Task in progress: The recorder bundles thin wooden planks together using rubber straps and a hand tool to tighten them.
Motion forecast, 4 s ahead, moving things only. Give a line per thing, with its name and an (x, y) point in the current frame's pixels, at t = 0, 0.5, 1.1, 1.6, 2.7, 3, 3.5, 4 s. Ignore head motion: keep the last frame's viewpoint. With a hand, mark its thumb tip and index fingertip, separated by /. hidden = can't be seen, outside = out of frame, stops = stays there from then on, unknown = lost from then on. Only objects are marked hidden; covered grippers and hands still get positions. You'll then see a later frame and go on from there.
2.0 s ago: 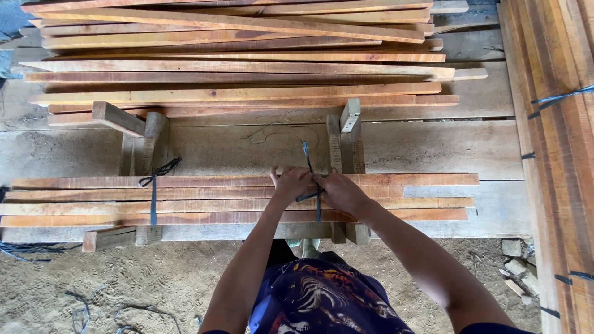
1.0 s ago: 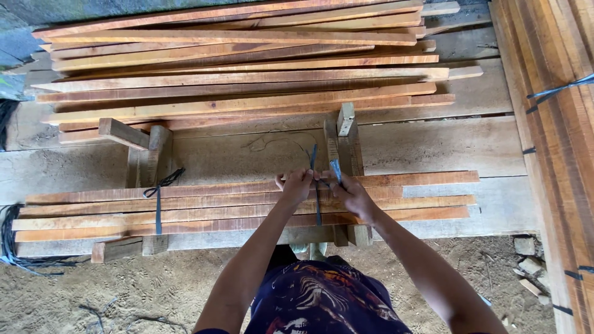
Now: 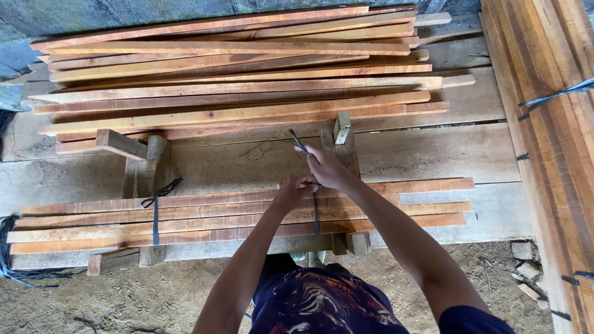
left hand: (317, 188)/(315, 182) (313, 185)/(310, 183) (308, 179)/(304, 177) (310, 186)/(301, 184) (310, 183)/(299, 184) (309, 182)/(309, 178) stops
right hand: (310, 158)/(301, 148) (318, 181)/(314, 169) (313, 186)/(314, 181) (313, 181)/(311, 175) (313, 173)/(316, 182) (310, 169)/(321, 178) (308, 170)/(318, 178) (314, 175)/(318, 178)

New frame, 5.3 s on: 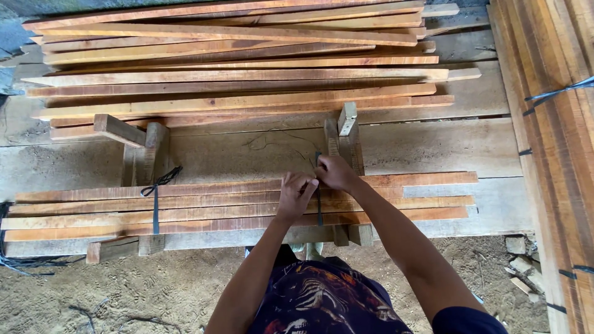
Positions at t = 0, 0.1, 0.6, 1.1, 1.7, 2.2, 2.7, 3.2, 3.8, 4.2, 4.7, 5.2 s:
bundle of thin wooden planks: (239, 205) (239, 205) (239, 205) (239, 205) (239, 205) (246, 202) (243, 202) (252, 190) (257, 181) stops
black rubber strap: (318, 186) (318, 185) (323, 186) (320, 190) (331, 177) stops
left hand: (314, 178)/(315, 187) (314, 179)/(314, 185) (319, 181)/(314, 193) (313, 181)/(313, 191) (270, 172)/(264, 181) (255, 169)/(252, 180) (257, 171)/(255, 179) (266, 173)/(257, 156) (218, 182)/(213, 159) stops
right hand: (315, 163)/(322, 171) (315, 160)/(322, 172) (314, 159)/(327, 166) (321, 159)/(327, 161) (315, 152)/(326, 170) (317, 154)/(323, 169) (303, 158)/(309, 159) (284, 171)/(294, 158) (287, 170)/(299, 153) (290, 169)/(298, 154) (294, 168)/(300, 155) (296, 170)/(299, 157)

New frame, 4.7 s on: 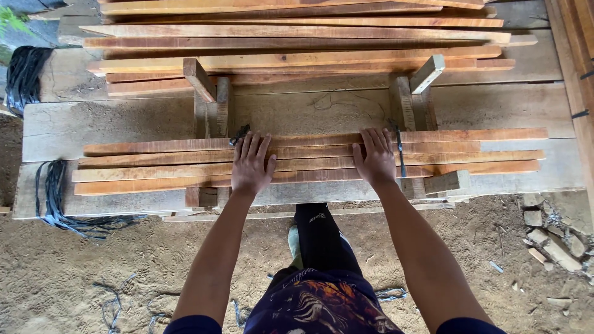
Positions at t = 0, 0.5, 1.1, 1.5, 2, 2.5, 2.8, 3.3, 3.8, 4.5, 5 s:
bundle of thin wooden planks: (317, 159) (317, 159) (317, 159) (317, 159) (317, 159) (317, 159) (317, 159) (321, 155) (321, 136) (317, 123) (316, 121)
left hand: (274, 155)/(269, 134) (274, 157)/(270, 136) (274, 157)/(269, 135) (274, 156)/(269, 135) (275, 156)/(270, 135) (275, 157)/(270, 135) (286, 178)/(277, 144) (260, 175)/(282, 146) (258, 150)/(271, 129) (252, 137)/(250, 109) (271, 136)/(271, 109)
right hand: (355, 143)/(361, 129) (357, 144)/(361, 131) (359, 144)/(362, 130) (359, 143)/(362, 130) (360, 144)/(363, 131) (359, 144)/(365, 132) (353, 149)/(363, 135) (359, 179)/(349, 138) (370, 151)/(364, 132) (361, 134)/(371, 106) (329, 131)/(331, 106)

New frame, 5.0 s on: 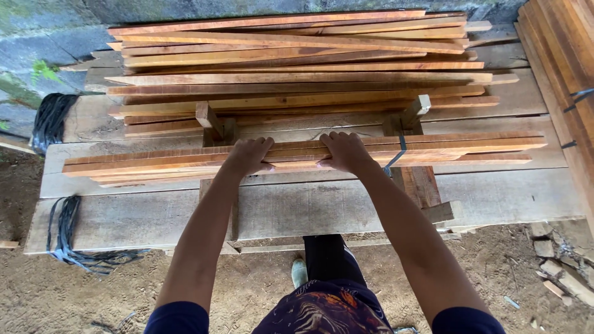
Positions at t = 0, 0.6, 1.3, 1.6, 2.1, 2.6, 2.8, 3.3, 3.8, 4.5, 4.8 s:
bundle of thin wooden planks: (311, 155) (314, 157) (313, 158) (313, 158) (318, 157) (314, 158) (314, 155) (321, 159) (317, 158) (320, 161) (325, 159)
left hand: (269, 169)/(269, 144) (263, 169)/(265, 144) (219, 175)/(211, 150) (236, 177)/(223, 148) (297, 170)/(300, 145) (291, 166)/(300, 142) (293, 165)/(300, 142) (316, 165)/(317, 143) (338, 168)/(338, 145) (392, 167)/(393, 145) (393, 167)/(395, 144)
right hand: (322, 165)/(324, 142) (322, 165)/(325, 143) (322, 167)/(327, 143) (322, 166)/(326, 142) (338, 170)/(331, 140) (347, 164)/(343, 142) (346, 166)/(343, 143) (349, 160)/(347, 141) (401, 161)/(393, 142) (453, 164)/(453, 143) (458, 163)/(451, 137)

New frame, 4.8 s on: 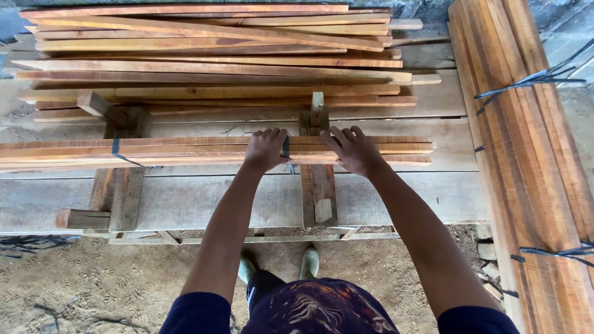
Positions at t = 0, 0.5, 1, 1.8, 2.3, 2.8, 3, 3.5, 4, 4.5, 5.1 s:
bundle of thin wooden planks: (200, 151) (200, 153) (203, 153) (214, 148) (217, 146) (212, 147) (208, 147) (203, 151) (183, 149) (164, 149) (145, 149)
left hand: (284, 162)/(282, 139) (283, 163)/(280, 139) (286, 162)/(283, 138) (179, 162)/(170, 137) (176, 160)/(165, 137) (173, 160)/(164, 137) (172, 161)/(163, 137) (153, 163)/(147, 138) (84, 161)/(80, 140) (83, 161)/(73, 136) (1, 160)/outside
right hand: (340, 160)/(323, 133) (339, 161)/(324, 135) (330, 160)/(331, 134) (280, 161)/(291, 135) (255, 157)/(262, 134) (249, 156)/(254, 135) (246, 159)/(255, 139) (176, 163)/(192, 141) (111, 161)/(135, 140) (106, 161)/(128, 143) (66, 163)/(94, 141)

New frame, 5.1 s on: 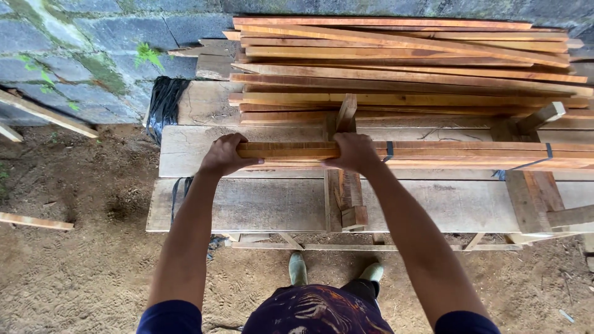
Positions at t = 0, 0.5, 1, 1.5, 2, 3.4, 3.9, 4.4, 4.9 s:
bundle of thin wooden planks: (450, 155) (441, 152) (443, 152) (446, 151) (441, 149) (445, 149) (438, 152) (445, 155) (447, 156)
left hand: (258, 161)/(245, 145) (211, 137)/(232, 134) (214, 137)/(225, 139) (212, 142)/(224, 139) (213, 143)/(216, 139) (261, 134)/(259, 143) (319, 145)/(302, 143) (394, 168)/(390, 143) (389, 165)/(389, 143)
right hand: (323, 165)/(337, 146) (267, 159)/(288, 139) (268, 160)/(289, 139) (270, 161)/(286, 138) (264, 161)/(287, 143) (281, 162)/(289, 142) (349, 164)/(358, 144) (409, 166)/(418, 148) (413, 166)/(421, 146)

